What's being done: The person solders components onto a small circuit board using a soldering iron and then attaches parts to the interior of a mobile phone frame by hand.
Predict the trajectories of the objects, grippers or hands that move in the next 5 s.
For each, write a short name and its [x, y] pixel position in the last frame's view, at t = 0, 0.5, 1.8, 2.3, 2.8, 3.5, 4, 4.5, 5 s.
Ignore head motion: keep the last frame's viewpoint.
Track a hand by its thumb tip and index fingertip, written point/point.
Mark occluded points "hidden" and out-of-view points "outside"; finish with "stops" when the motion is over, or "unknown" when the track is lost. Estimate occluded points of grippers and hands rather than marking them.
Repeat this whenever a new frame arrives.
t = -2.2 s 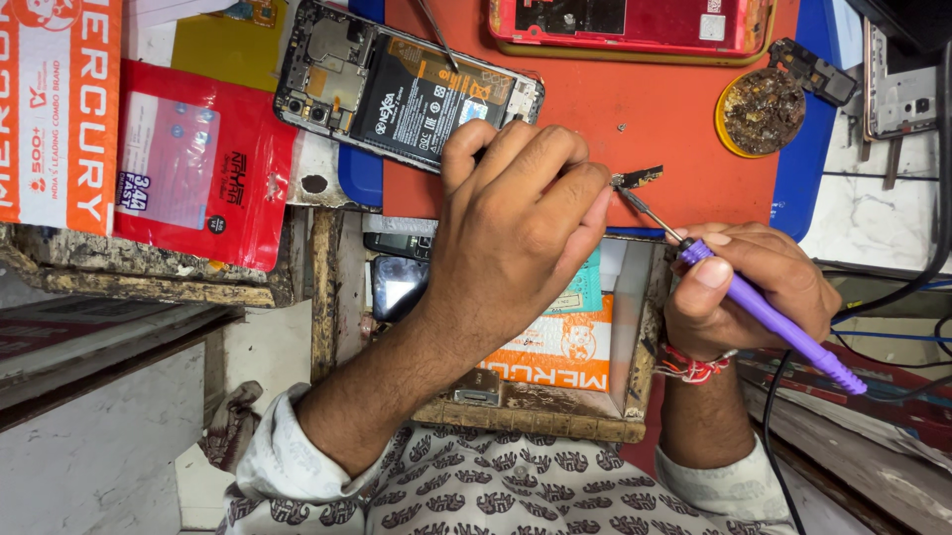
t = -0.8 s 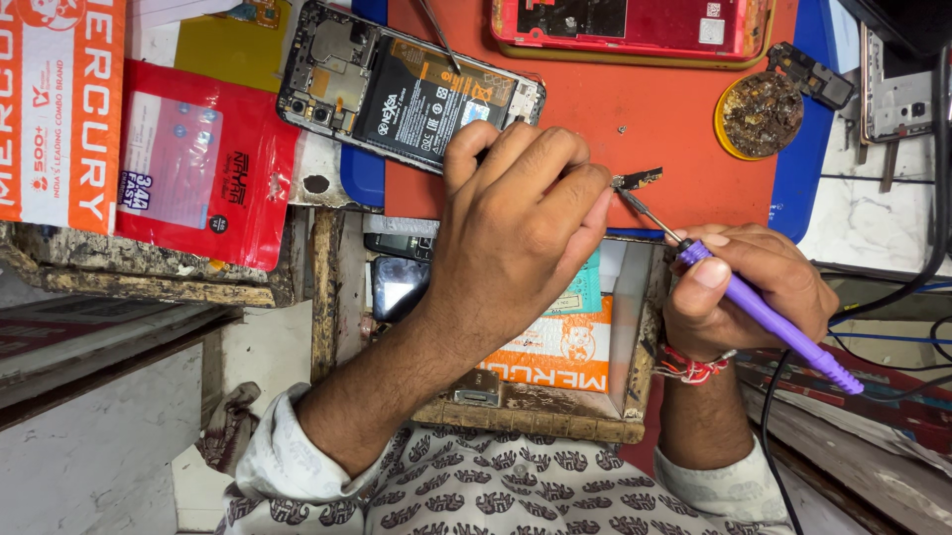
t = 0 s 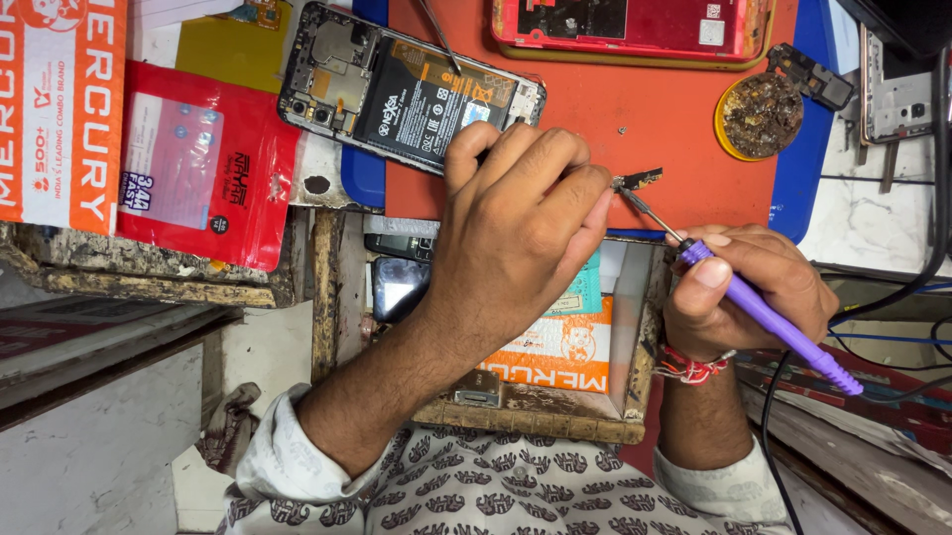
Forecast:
purple soldering iron: [742, 294] [743, 295] [743, 296] [742, 294] [742, 296] [741, 294] [750, 298] [782, 329] [760, 336]
small circuit board: [638, 178] [640, 178] [639, 179] [640, 179] [640, 180] [639, 179] [644, 178] [647, 189] [641, 201]
left hand: [604, 201]/[599, 193] [604, 202]/[599, 192] [604, 199]/[599, 191] [604, 201]/[599, 193] [604, 201]/[598, 193] [606, 201]/[601, 190] [608, 203]/[600, 191] [612, 213]/[608, 194] [621, 220]/[606, 198]
right hand: [712, 250]/[726, 239] [713, 251]/[727, 238] [710, 252]/[723, 240] [709, 252]/[725, 241] [711, 252]/[723, 241] [710, 250]/[726, 239] [721, 260]/[732, 243] [746, 314]/[746, 317] [725, 314]/[729, 298]

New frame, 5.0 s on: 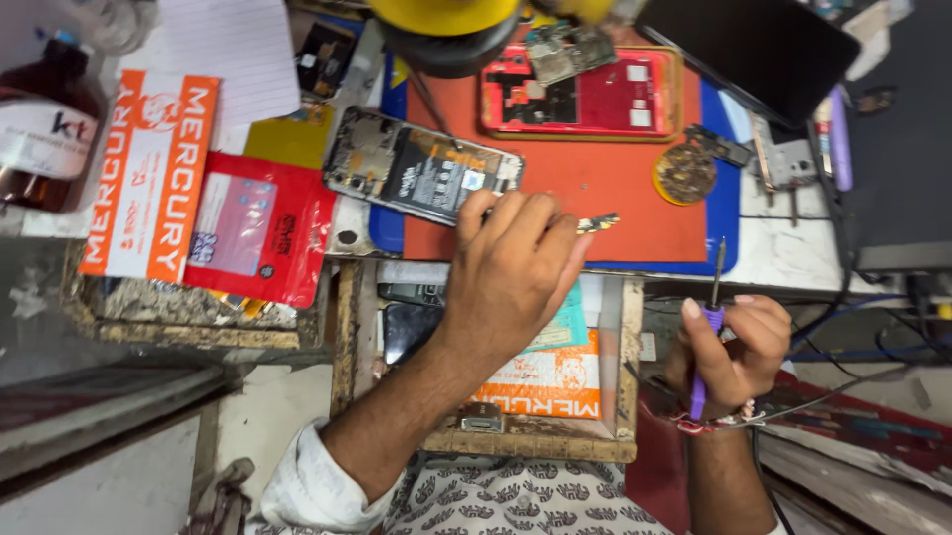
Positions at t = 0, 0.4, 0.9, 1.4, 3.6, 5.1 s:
purple soldering iron: [710, 333] [934, 514] hidden hidden hidden hidden
small circuit board: [597, 223] [631, 230] [671, 178] [654, 168] [638, 168] [638, 168]
opened phone with exposed battery: [422, 169] [422, 169] [422, 169] [422, 169] [422, 169] [458, 172]
left hand: [587, 244]/[574, 228] [596, 251]/[587, 232] [627, 205]/[614, 187] [618, 200]/[606, 183] [509, 165]/[508, 119] [482, 227]/[442, 121]
right hand: [681, 320]/[681, 305] outside outside outside [837, 276]/[886, 231] [507, 234]/[548, 70]

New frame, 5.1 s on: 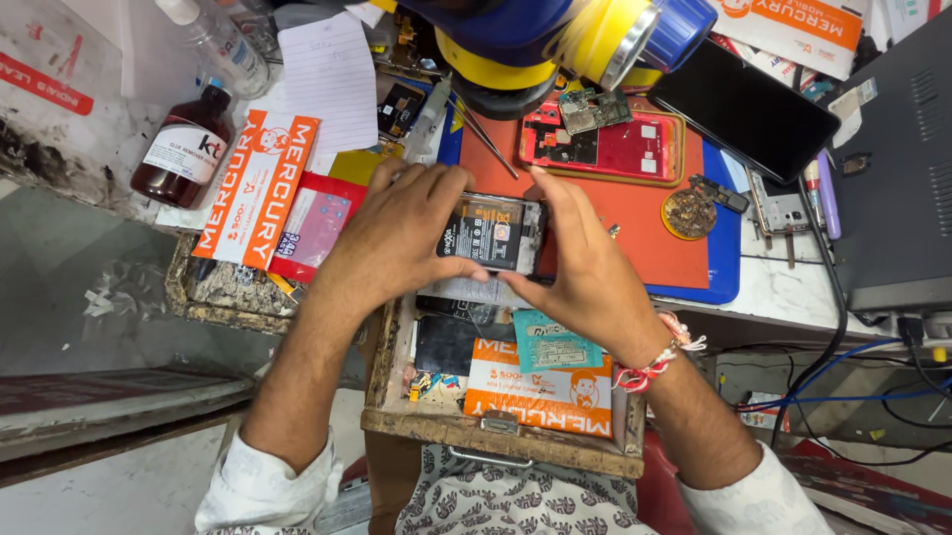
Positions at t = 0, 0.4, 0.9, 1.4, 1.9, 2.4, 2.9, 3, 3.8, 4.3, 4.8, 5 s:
small circuit board: [613, 232] [613, 232] [606, 238] [616, 229] [632, 229] [633, 226] [583, 221] [595, 226] stops
opened phone with exposed battery: [469, 230] [504, 291] [569, 327] [590, 305] [591, 294] stops
left hand: [485, 274]/[461, 192] [495, 287]/[485, 281] [562, 322]/[547, 265] [584, 292]/[553, 215] [581, 284]/[589, 224] [584, 281]/[600, 245] [583, 282]/[596, 244] [581, 282]/[594, 245] [587, 282]/[599, 246] [584, 282]/[598, 246] [581, 283]/[585, 234] [582, 284]/[571, 221]
right hand: [504, 281]/[537, 164] [583, 275]/[597, 210] [624, 243]/[629, 229] [635, 238]/[637, 225] [652, 233]/[663, 221] [651, 226]/[657, 207] [593, 228]/[580, 209] [610, 213]/[600, 194] [619, 245]/[617, 224] [625, 244]/[615, 225] [619, 245]/[615, 225] [613, 245]/[610, 227]

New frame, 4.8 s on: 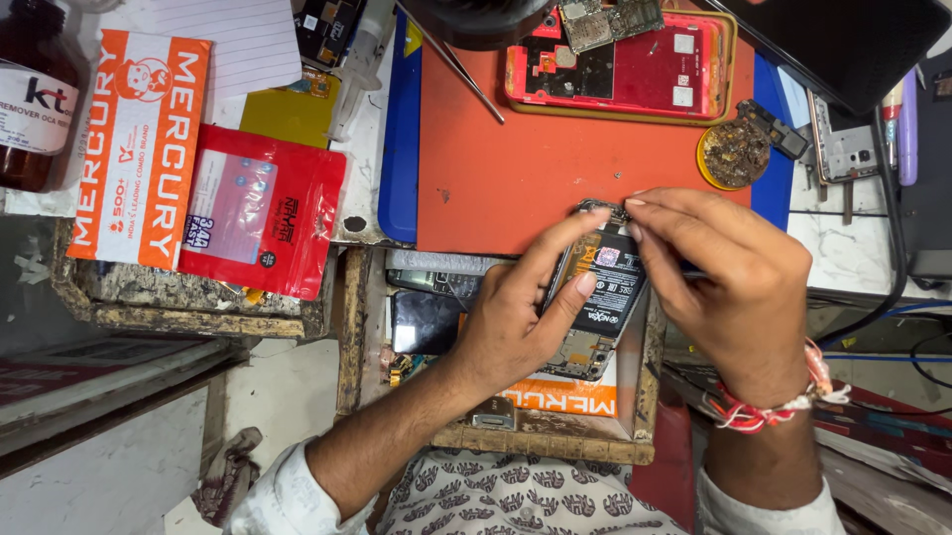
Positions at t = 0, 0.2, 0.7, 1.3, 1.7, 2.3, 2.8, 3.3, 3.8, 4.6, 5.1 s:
small circuit board: [610, 213] [610, 213] [612, 215] [610, 216] [613, 214] [614, 218] [612, 216] [613, 215] [609, 246] hidden hidden
opened phone with exposed battery: [597, 291] [597, 291] [598, 292] [598, 293] [598, 291] [599, 294] [597, 291] [598, 291] [600, 303] [585, 337] [583, 336]
left hand: [589, 279]/[596, 211] [590, 279]/[577, 190] [591, 280]/[570, 188] [590, 279]/[573, 191] [591, 279]/[575, 190] [592, 281]/[577, 192] [590, 281]/[575, 193] [592, 280]/[581, 195] [583, 285]/[590, 242] [582, 281]/[596, 277] [580, 275]/[592, 280]
right hand: [645, 229]/[643, 204] [637, 230]/[635, 207] [646, 229]/[642, 203] [641, 221]/[644, 207] [645, 217]/[650, 208] [642, 211]/[653, 204] [643, 214]/[653, 208] [642, 212]/[653, 208] [644, 243]/[646, 240] [618, 298]/[597, 273] [621, 282]/[616, 269]

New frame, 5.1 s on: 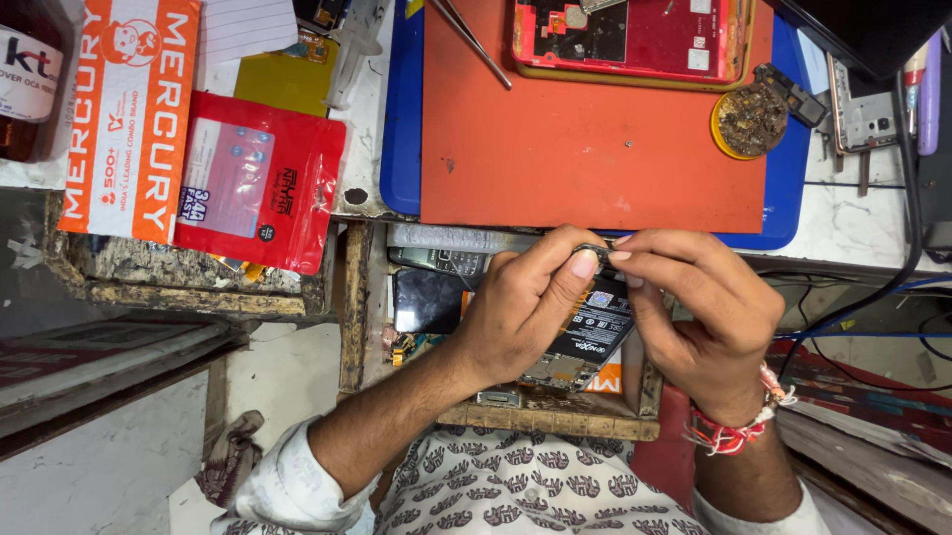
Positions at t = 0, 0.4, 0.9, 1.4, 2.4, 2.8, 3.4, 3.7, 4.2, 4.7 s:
small circuit board: hidden hidden [615, 261] [620, 264] [633, 278] [639, 285] [636, 280] [668, 280] [675, 284] [658, 283]
opened phone with exposed battery: [591, 321] [592, 321] [593, 323] [591, 321] [601, 318] [605, 326] [604, 338] [615, 345] [621, 353] [609, 357]
left hand: [588, 258]/[601, 263] [591, 259]/[601, 261] [592, 258]/[602, 263] [588, 258]/[596, 258] [597, 287]/[602, 273] [589, 292]/[613, 284] [605, 288]/[620, 258] [592, 276]/[629, 246] [619, 301]/[626, 306] [619, 297]/[608, 309]
right hand: [631, 265]/[627, 251] [629, 276]/[616, 259] [635, 266]/[648, 246] [613, 282]/[621, 245] [616, 291]/[629, 272] [628, 290]/[643, 274] [641, 297]/[648, 266] [659, 291]/[662, 265] [666, 301]/[665, 258] [648, 306]/[641, 282]

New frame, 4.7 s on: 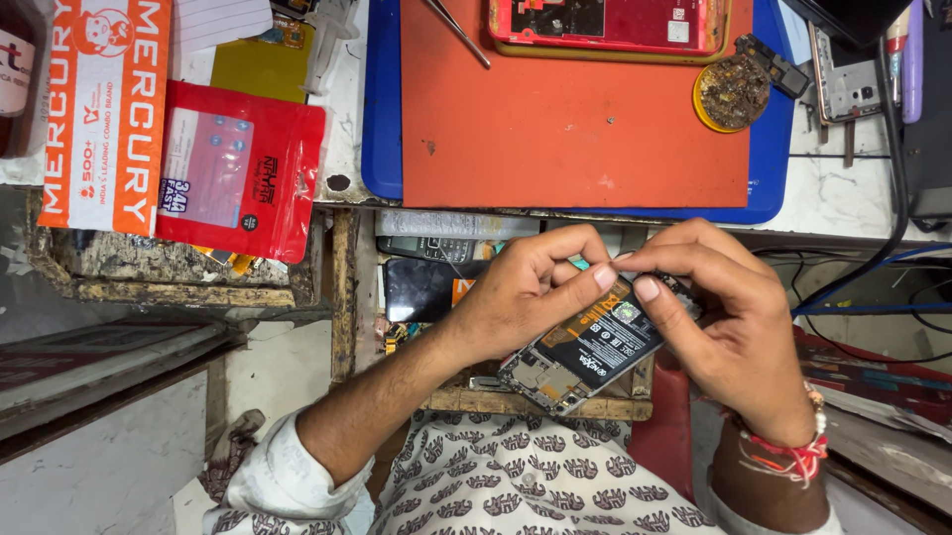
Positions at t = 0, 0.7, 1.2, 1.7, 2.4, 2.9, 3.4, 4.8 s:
small circuit board: [645, 263] [622, 262] hidden hidden hidden hidden hidden hidden
opened phone with exposed battery: [598, 339] [590, 322] [600, 310] [604, 312] [611, 314] stops
left hand: [607, 278]/[597, 291] [600, 270]/[593, 270] [600, 280]/[600, 269] [599, 285]/[594, 280] [606, 294]/[599, 285] [611, 300]/[601, 287] [610, 301]/[601, 287] [608, 294]/[604, 280]
right hand: [636, 285]/[628, 261] [626, 275]/[642, 255] [616, 284]/[632, 269] [617, 286]/[625, 275] [620, 294]/[628, 287] [624, 299]/[633, 292] [628, 297]/[633, 295] [624, 289]/[680, 291]

